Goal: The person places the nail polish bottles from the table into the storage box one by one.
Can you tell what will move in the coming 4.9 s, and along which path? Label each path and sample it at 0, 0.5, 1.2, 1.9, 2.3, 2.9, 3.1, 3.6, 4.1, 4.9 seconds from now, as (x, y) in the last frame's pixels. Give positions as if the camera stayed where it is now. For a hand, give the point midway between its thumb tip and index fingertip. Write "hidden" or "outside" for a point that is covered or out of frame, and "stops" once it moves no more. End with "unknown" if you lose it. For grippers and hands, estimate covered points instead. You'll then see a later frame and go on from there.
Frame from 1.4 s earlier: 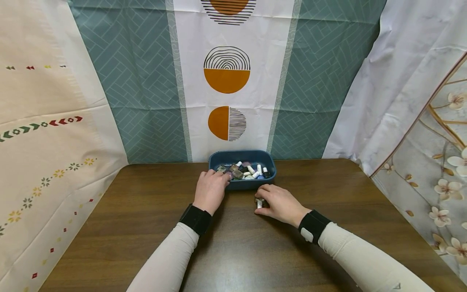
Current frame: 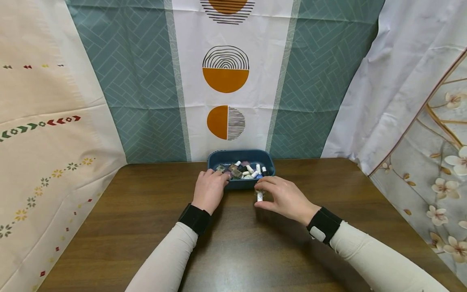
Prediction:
brownish nail polish bottle with white cap: (260, 194) (257, 185) (253, 177) (249, 169) (247, 168) (245, 169) stops
left hand: (227, 180) (227, 180) (227, 180) (227, 180) (227, 180) (227, 180) (228, 180) (227, 181) (226, 180) (203, 179)
right hand: (253, 198) (251, 189) (246, 179) (240, 171) (239, 169) (238, 170) (237, 171) (237, 172) (250, 170) (290, 184)

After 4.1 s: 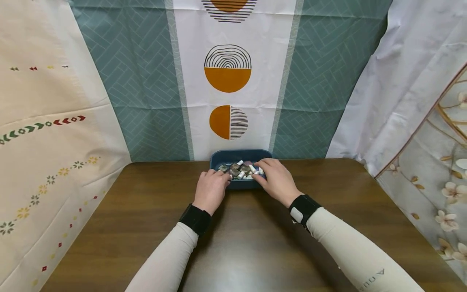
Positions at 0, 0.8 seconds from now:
left hand: (227, 180) (204, 180)
right hand: (251, 171) (292, 186)

